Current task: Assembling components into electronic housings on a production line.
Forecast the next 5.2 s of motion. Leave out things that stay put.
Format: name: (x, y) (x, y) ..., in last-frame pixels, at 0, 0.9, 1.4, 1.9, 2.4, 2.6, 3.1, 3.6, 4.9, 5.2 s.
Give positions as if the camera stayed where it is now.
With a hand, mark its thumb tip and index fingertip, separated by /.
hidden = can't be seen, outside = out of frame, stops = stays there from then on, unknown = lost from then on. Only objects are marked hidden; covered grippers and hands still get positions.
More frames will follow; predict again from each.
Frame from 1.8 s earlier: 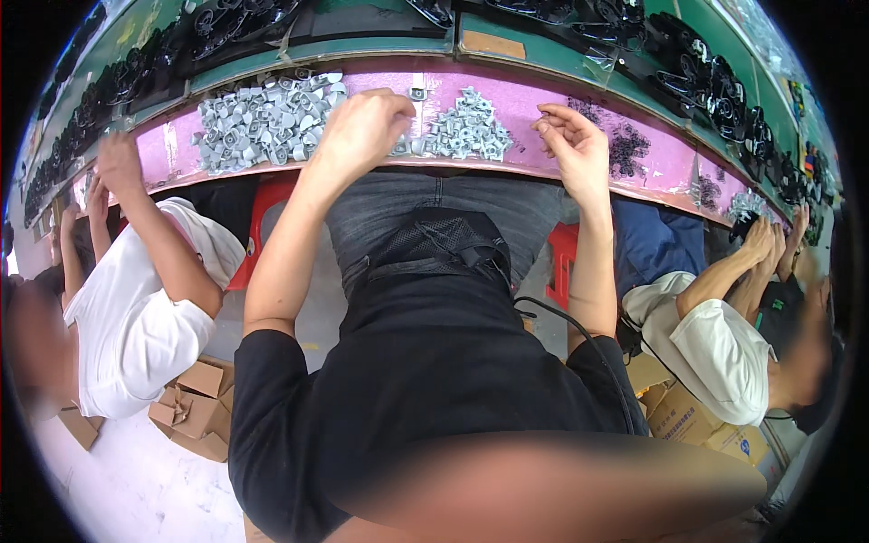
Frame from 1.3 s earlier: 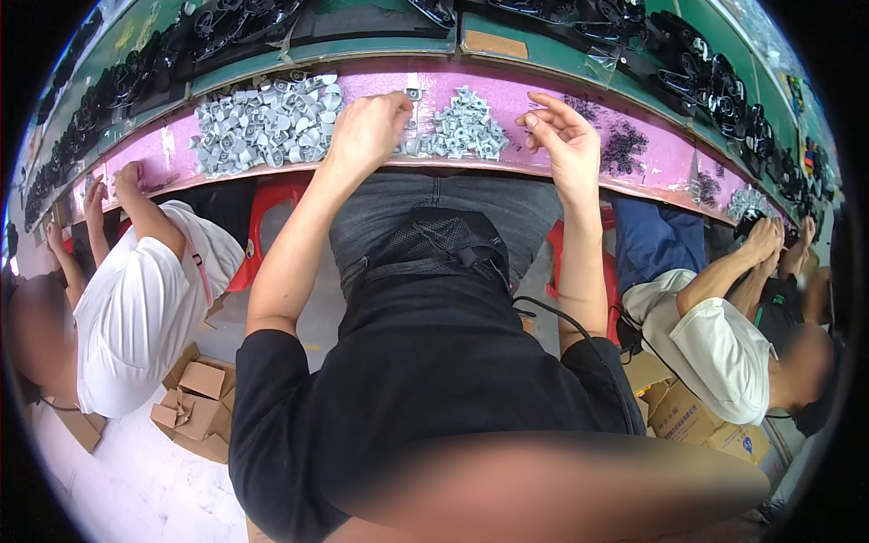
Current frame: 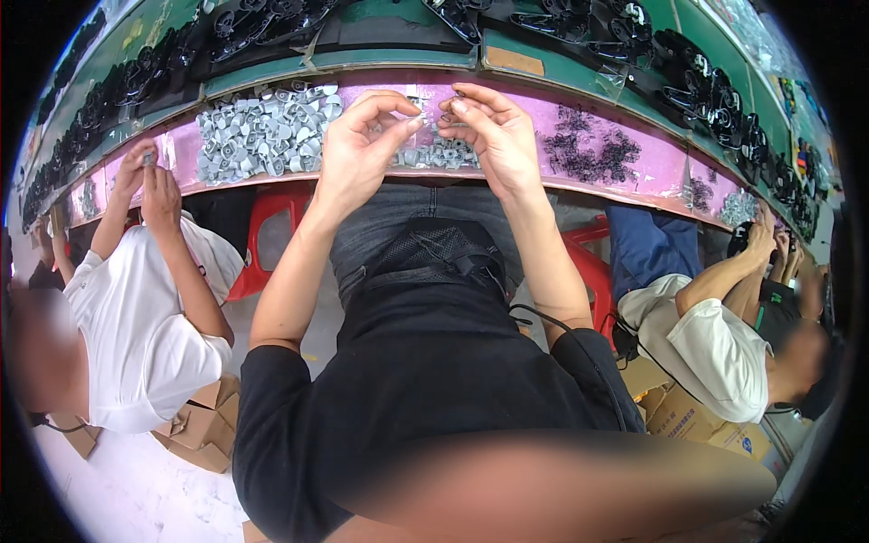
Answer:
black controller housing: hidden hidden hidden hidden hidden hidden (285, 11) (285, 11) (296, 5) (322, 16)
grey plastic trigger button: hidden hidden hidden (414, 104) (411, 112) (414, 111) (417, 119) (411, 122) (385, 192) (392, 198)
small grey plastic bracket: (415, 118) (381, 116) (348, 121) (403, 145) (411, 141) (413, 139) (414, 137) (416, 130) hidden hidden
tiny black spring: (452, 100) (394, 104) hidden hidden hidden hidden hidden hidden hidden hidden
left hand: (413, 125)/(416, 110) (379, 129)/(387, 103) (347, 131)/(350, 104) (397, 154)/(407, 128) (412, 155)/(417, 130) (408, 148)/(414, 124) (404, 146)/(402, 134) (404, 141)/(409, 102) (384, 209)/(384, 175) (388, 216)/(391, 181)
right hand: (459, 105)/(452, 88) (412, 100)/(399, 93) (389, 146)/(390, 138) (429, 107)/(416, 92) (432, 114)/(421, 100) (435, 109)/(419, 93) (433, 116)/(412, 100) (431, 113)/(415, 93) (317, 24)/(301, 54) (365, 41)/(351, 72)

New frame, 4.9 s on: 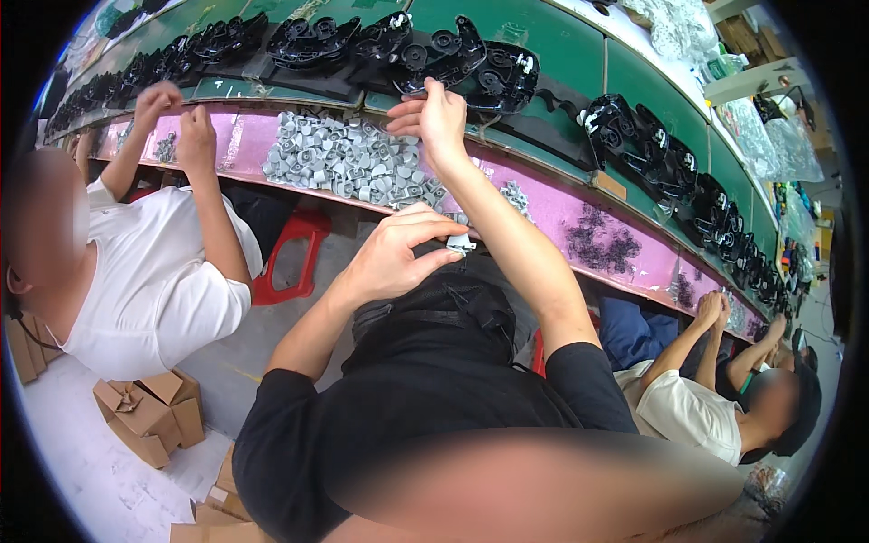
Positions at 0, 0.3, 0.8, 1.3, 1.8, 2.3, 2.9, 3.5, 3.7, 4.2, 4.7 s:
black controller housing: (437, 62) (464, 86) (504, 191) (525, 205) (531, 210) (534, 219) (532, 218) (533, 214) (532, 209) (527, 105) (536, 120)
grey plastic trigger button: (460, 244) (466, 250) (478, 196) (504, 180) (508, 177) (506, 189) (501, 192) (505, 189) (499, 182) (488, 102) (504, 105)
left hand: (455, 258)/(464, 231) (457, 264)/(470, 237) (464, 213)/(472, 183) (492, 191)/(495, 168) (487, 184)/(498, 152) (484, 197)/(486, 179) (477, 205)/(479, 196) (478, 197)/(485, 188) (472, 172)/(477, 158) (489, 126)/(496, 124) (431, 137)/(434, 129)
right hand: (431, 81)/(404, 100) (469, 115)/(447, 134) (529, 180)/(508, 155) (539, 194)/(525, 165) (530, 184)/(521, 169) (522, 179)/(508, 172) (520, 182)/(505, 178) (523, 180)/(507, 179) (532, 175)/(515, 170) (636, 159)/(614, 136) (565, 191)/(553, 185)

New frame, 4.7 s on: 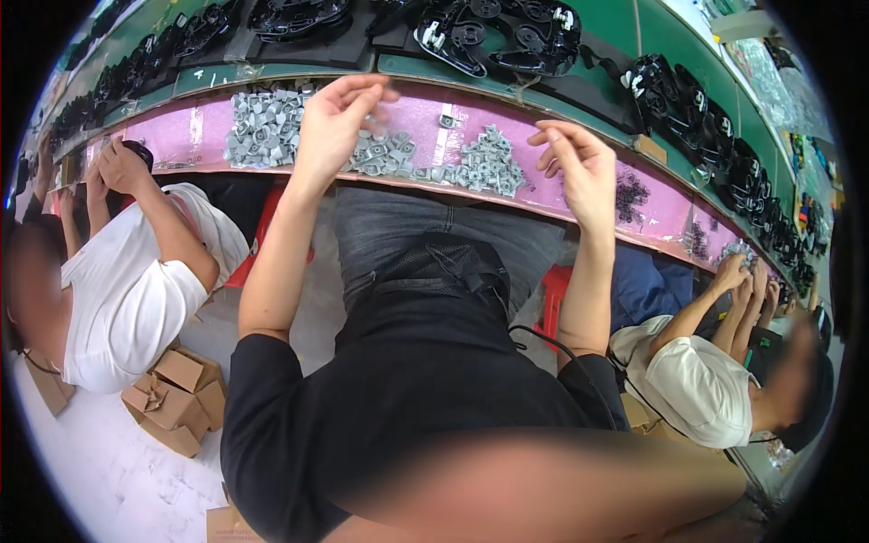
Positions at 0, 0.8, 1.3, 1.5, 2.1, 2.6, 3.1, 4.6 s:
left hand: (384, 90)/(390, 80) (456, 131)/(463, 115) (481, 126)/(481, 118) (457, 125)/(460, 117) (431, 139)/(435, 130) (486, 149)/(483, 131) (547, 161)/(541, 156) (544, 151)/(542, 137)
right hand: (550, 132)/(537, 126) (498, 144)/(500, 131) (510, 152)/(515, 138) (563, 151)/(566, 145) (563, 170)/(570, 164) (566, 155)/(571, 154) (559, 156)/(564, 149) (559, 122)/(557, 122)

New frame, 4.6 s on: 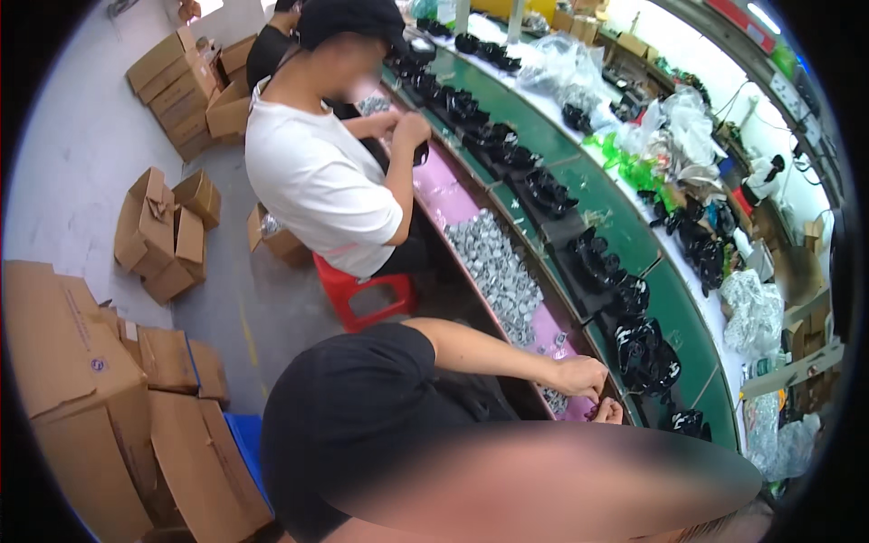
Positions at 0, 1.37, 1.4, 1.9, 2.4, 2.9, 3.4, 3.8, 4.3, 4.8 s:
small grey plastic bracket: hidden hidden hidden hidden hidden hidden (566, 354) (566, 357) (556, 356) (546, 348)
tiny black spring: hidden hidden hidden (574, 394) (584, 386) (577, 370) (573, 358) (570, 356) hidden hidden
left hand: (592, 404)/(596, 397) (580, 361)/(579, 364) (577, 362)/(577, 365) (558, 355)/(559, 350) (532, 342)/(535, 334) (541, 348)/(546, 341) (562, 355)/(567, 349) (561, 359)/(570, 350) (554, 357)/(567, 346) (541, 351)/(551, 343)
right hand: (607, 401)/(605, 401) (583, 399)/(591, 396) (584, 399)/(593, 396) (569, 396)/(575, 392) (582, 389)/(588, 382) (579, 372)/(583, 363) (577, 361)/(580, 352) (574, 358)/(577, 350) (561, 355)/(564, 347) (555, 348)/(556, 337)

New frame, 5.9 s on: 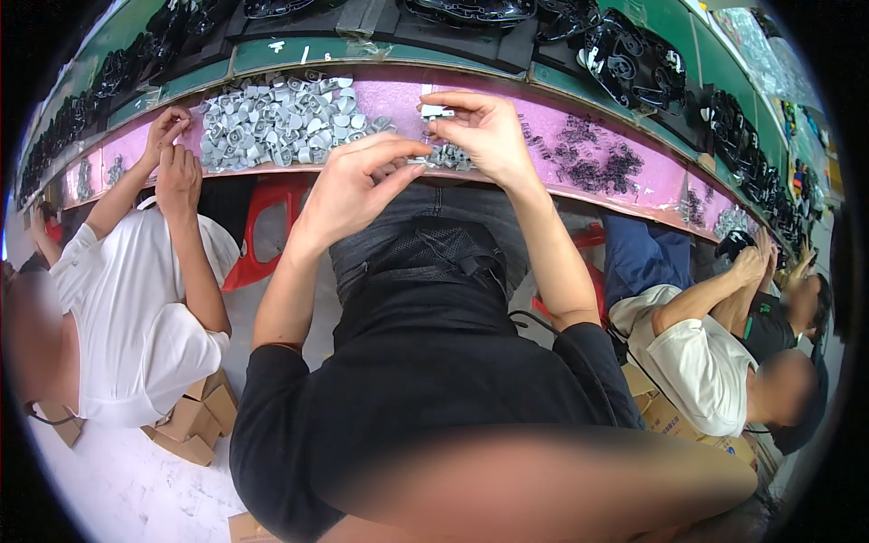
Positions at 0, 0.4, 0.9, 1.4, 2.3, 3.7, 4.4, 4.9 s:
black controller housing: (468, 10) (468, 10) (468, 10) (468, 10) (516, 18) (470, 158) (477, 166) (480, 167)
grey plastic trigger button: (434, 110) (433, 119) (447, 126) (453, 134) (429, 128) (439, 124) (447, 134) (455, 132)
small grey plastic bracket: (421, 160) (428, 145) (441, 142) (455, 143) hidden hidden hidden hidden
left hand: (416, 169)/(425, 149) (425, 154)/(435, 134) (430, 149)/(431, 136) (443, 146)/(445, 114) (426, 148)/(428, 113) (425, 133)/(446, 102) (433, 142)/(434, 126) (428, 137)/(436, 125)
right hand: (434, 125)/(421, 100) (453, 120)/(427, 108) (464, 121)/(448, 108) (466, 128)/(455, 110) (564, 34)/(571, 67) (460, 107)/(449, 108) (458, 115)/(443, 116) (469, 119)/(454, 124)

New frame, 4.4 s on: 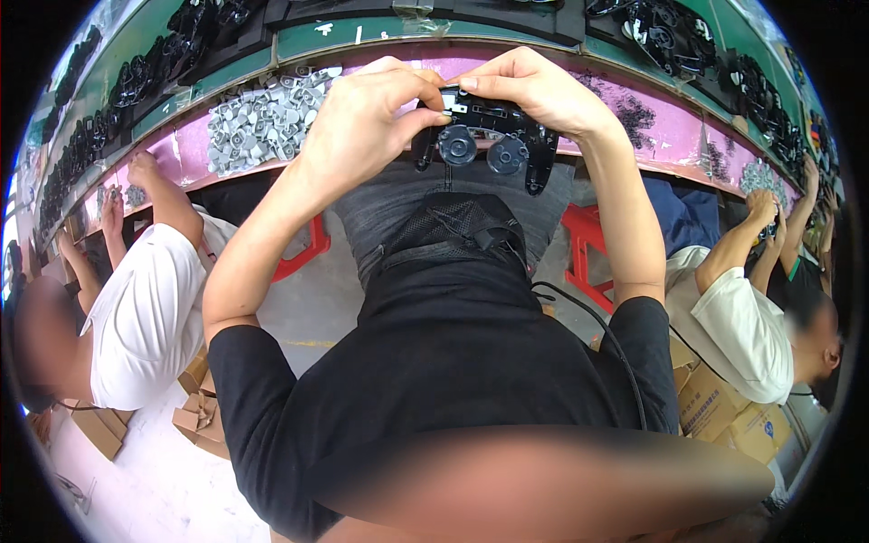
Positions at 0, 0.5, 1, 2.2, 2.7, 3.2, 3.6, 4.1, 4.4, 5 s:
black controller housing: (486, 133) (491, 134) (602, 56) outside outside outside stops
grey plastic trigger button: (451, 103) (459, 101) (605, 13) outside outside outside outside outside hidden hidden
left hand: (437, 114)/(435, 97) (431, 109)/(438, 97) (466, 37)/(462, 23) (364, 31)/(359, 22) (283, 55)/(273, 47) (308, 47)/(299, 38) outside unknown
right hand: (461, 83)/(446, 87) (473, 87)/(458, 94) (629, 25)/(608, 12) outside outside outside/(380, 9) outside unknown

